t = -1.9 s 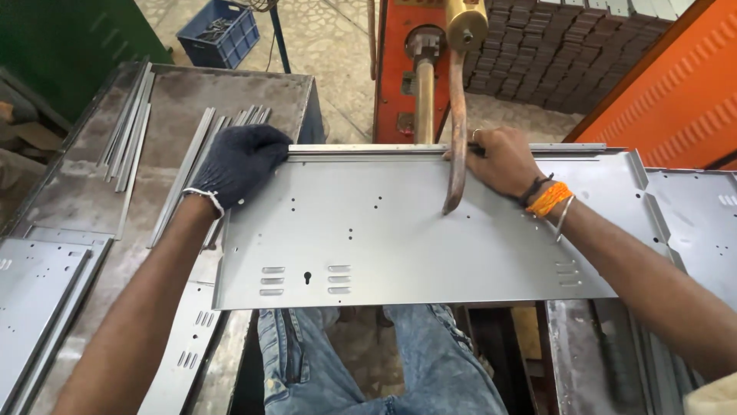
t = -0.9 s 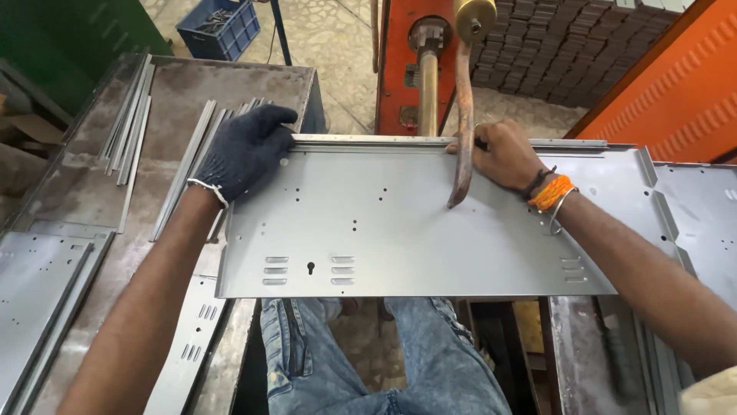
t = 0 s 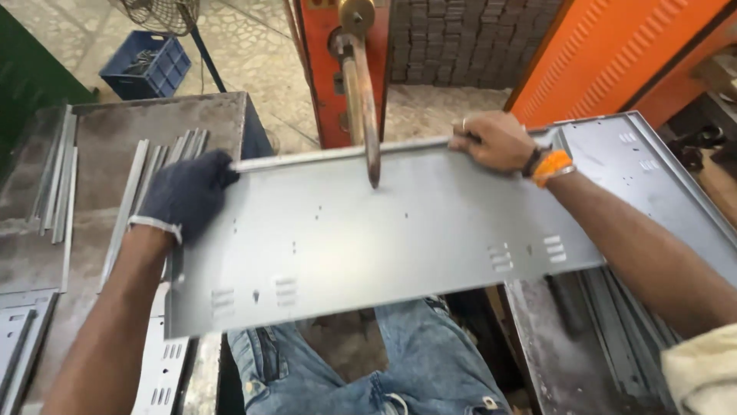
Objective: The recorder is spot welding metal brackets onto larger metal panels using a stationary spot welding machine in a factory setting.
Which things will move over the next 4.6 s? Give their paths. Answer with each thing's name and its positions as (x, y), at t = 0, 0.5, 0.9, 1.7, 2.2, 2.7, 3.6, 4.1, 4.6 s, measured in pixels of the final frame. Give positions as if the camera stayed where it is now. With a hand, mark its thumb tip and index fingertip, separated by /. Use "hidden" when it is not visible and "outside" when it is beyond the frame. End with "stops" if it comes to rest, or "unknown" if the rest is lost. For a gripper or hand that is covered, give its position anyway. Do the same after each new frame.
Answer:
gray vented sheet metal panel: (386, 231) (407, 264) (466, 261) (520, 233) (543, 226) (412, 267) (346, 295) (278, 312) (282, 338)
long metal guide bar: (386, 148) (393, 182) (443, 178) (494, 162) (503, 161) (378, 171) (302, 208) (236, 210) (240, 228)
thin metal bracket strip: (386, 153) (393, 188) (441, 185) (482, 170) (497, 167) (378, 177) hidden hidden hidden
left hand: (226, 181)/(226, 174) (240, 207)/(236, 200) (300, 191)/(296, 186) (346, 165)/(344, 153) (344, 156)/(353, 140) (230, 211)/(218, 194) (354, 200)/(329, 203) (271, 212)/(253, 211) (280, 227)/(257, 233)
right hand: (451, 146)/(466, 144) (464, 177)/(471, 173) (446, 186)/(456, 178) (488, 161)/(503, 160) (504, 169)/(523, 166) (449, 164)/(456, 157) (413, 187)/(429, 186) (423, 177)/(420, 171) (419, 181)/(424, 179)

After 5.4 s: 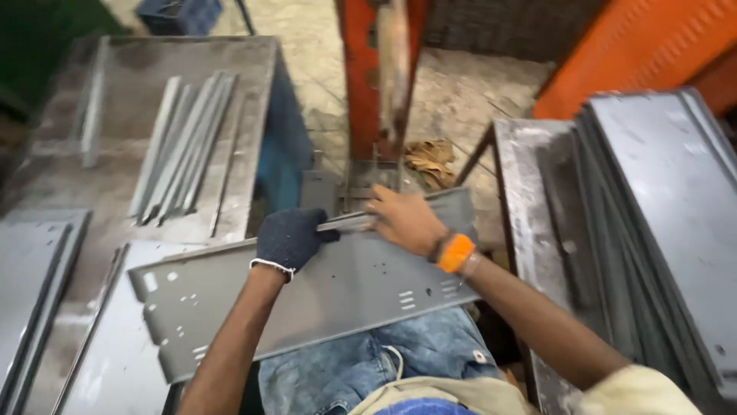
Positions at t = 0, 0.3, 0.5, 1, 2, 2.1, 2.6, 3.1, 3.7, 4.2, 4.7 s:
gray vented sheet metal panel: (311, 288) (228, 316) (159, 347) (196, 268) stops
gray vented sheet metal panel: (674, 213) (674, 213) (674, 213) (674, 213) (687, 214) (669, 218) (543, 158) (439, 179) (387, 147) (383, 139) (381, 123)
long metal guide bar: (363, 219) (396, 210) (391, 208) (358, 250) (642, 182) (649, 174) (607, 97) (493, 156) (458, 94) (406, 72) (435, 73)
left hand: (334, 232)/(320, 226) (218, 262)/(221, 252) (108, 315)/(110, 316) (307, 245)/(316, 242) (602, 245)/(607, 254) (591, 237)/(588, 235) (471, 214)/(467, 200) (359, 238)/(356, 222) (287, 152)/(268, 76) (182, 64)/(187, 53) (223, 206)/(218, 209)
right hand: (371, 225)/(375, 211) (448, 212)/(451, 200) (441, 221)/(447, 211) (407, 263)/(417, 253) (631, 224)/(640, 227) (643, 215)/(643, 218) (578, 182)/(575, 173) (492, 190)/(490, 189) (445, 106)/(444, 94) (422, 72)/(431, 72) (457, 80)/(469, 82)

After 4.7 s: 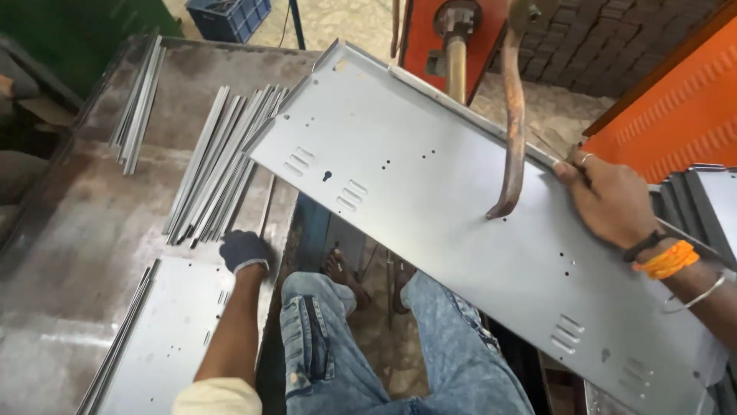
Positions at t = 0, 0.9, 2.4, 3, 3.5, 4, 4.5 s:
gray vented sheet metal panel: (478, 219) (465, 241) (466, 221) (462, 231) (483, 307) (504, 332) (570, 337)
long metal guide bar: (530, 150) (484, 147) (462, 137) (474, 145) (493, 202) (505, 224) (573, 231)
thin metal bracket strip: (268, 202) hidden (461, 145) (467, 151) (487, 206) (499, 228) (562, 233)
right hand: (560, 166)/(570, 166) (504, 148)/(511, 140) (505, 139)/(507, 138) (514, 149)/(522, 145) (541, 212)/(550, 209) (544, 234)/(559, 234) (588, 240)/(603, 231)

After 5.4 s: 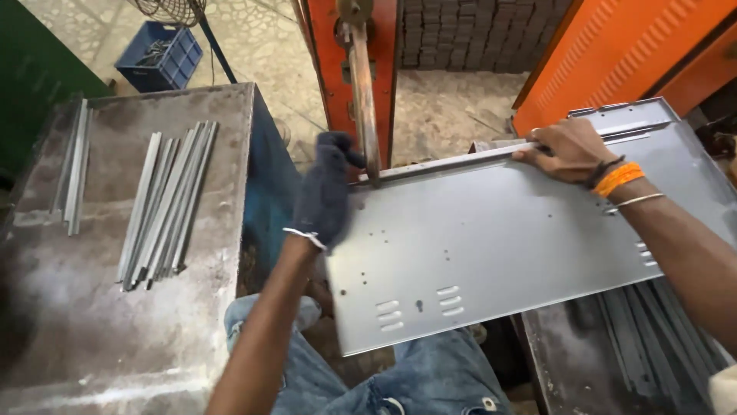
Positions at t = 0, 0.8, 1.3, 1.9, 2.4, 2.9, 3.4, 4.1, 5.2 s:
gray vented sheet metal panel: (518, 231) (367, 270) (335, 302) (312, 317) (267, 312) (293, 311) (347, 335) (338, 347) (132, 405)
long metal guide bar: (501, 153) (360, 172) (301, 185) (273, 198) (226, 206) (249, 218) (308, 251) (338, 245) (322, 275)
thin metal bracket strip: (497, 161) (359, 178) hidden hidden hidden hidden hidden hidden hidden
left hand: (332, 150)/(346, 146) (220, 201)/(202, 184) (355, 182)/(335, 183) (342, 196)/(317, 199) (284, 208)/(260, 206) (295, 223)/(265, 226) (349, 253)/(316, 254) (348, 263)/(327, 245) (71, 410)/outside
right hand: (515, 158)/(544, 154) (443, 166)/(460, 164) (394, 170)/(412, 171) (395, 184)/(406, 173) (419, 176)/(409, 172) (413, 184)/(404, 180) (412, 239)/(412, 203) (348, 250)/(350, 230) (356, 288)/(371, 287)

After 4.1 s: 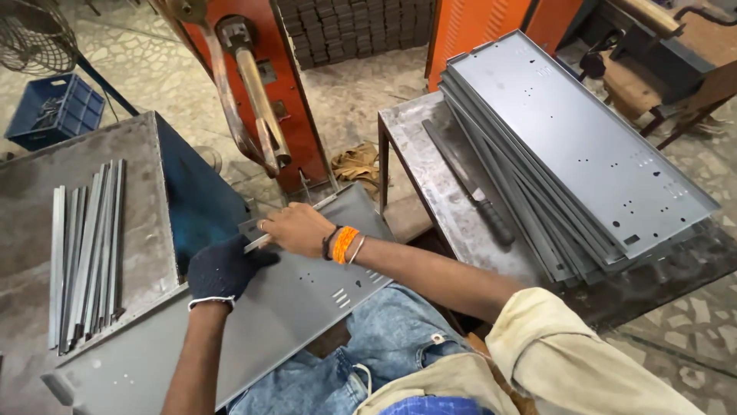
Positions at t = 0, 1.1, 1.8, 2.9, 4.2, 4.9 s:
gray vented sheet metal panel: (248, 323) outside (94, 409) (94, 409) (94, 409) hidden
gray vented sheet metal panel: (578, 141) (578, 141) (578, 141) (578, 141) (306, 207) (267, 213)
long metal guide bar: (259, 242) (259, 277) (411, 207) (552, 157) (357, 122) (291, 142)
left hand: (275, 256)/(251, 246) outside (349, 203)/(359, 200) (430, 187)/(434, 192) (259, 235)/(256, 216) (176, 227)/(142, 167)
right hand: (271, 244)/(268, 224) (295, 278)/(311, 274) (414, 217)/(417, 205) (534, 160)/(545, 154) (371, 148)/(375, 131) (299, 140)/(307, 124)

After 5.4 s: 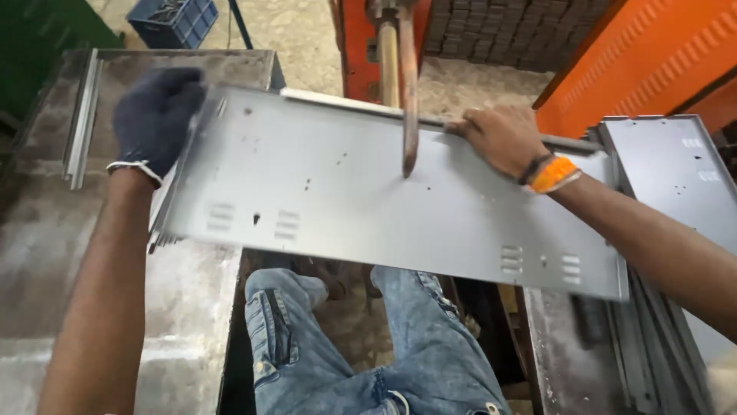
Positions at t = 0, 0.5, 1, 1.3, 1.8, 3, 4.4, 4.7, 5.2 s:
gray vented sheet metal panel: (397, 190) (413, 197) (410, 197) (416, 196) (415, 192) (410, 201) (416, 190) stops
long metal guide bar: (443, 122) (457, 129) (445, 123) (449, 121) (447, 113) (433, 121) (417, 110) (407, 112) (421, 113)
thin metal bracket strip: hidden (198, 193) (212, 207) (224, 222) (223, 217) hidden (415, 119) (404, 121) (416, 122)
left hand: (207, 100)/(204, 91) (200, 222)/(188, 218) (207, 231)/(200, 237) (209, 240)/(200, 239) (241, 263)/(227, 270) unknown
right hand: (455, 128)/(477, 138) (465, 134)/(487, 150) (463, 135)/(484, 146) (466, 131)/(492, 146) (467, 126)/(486, 139) (447, 117)/(451, 113) (438, 114)/(434, 106) (436, 114)/(437, 114) (438, 115)/(433, 113)

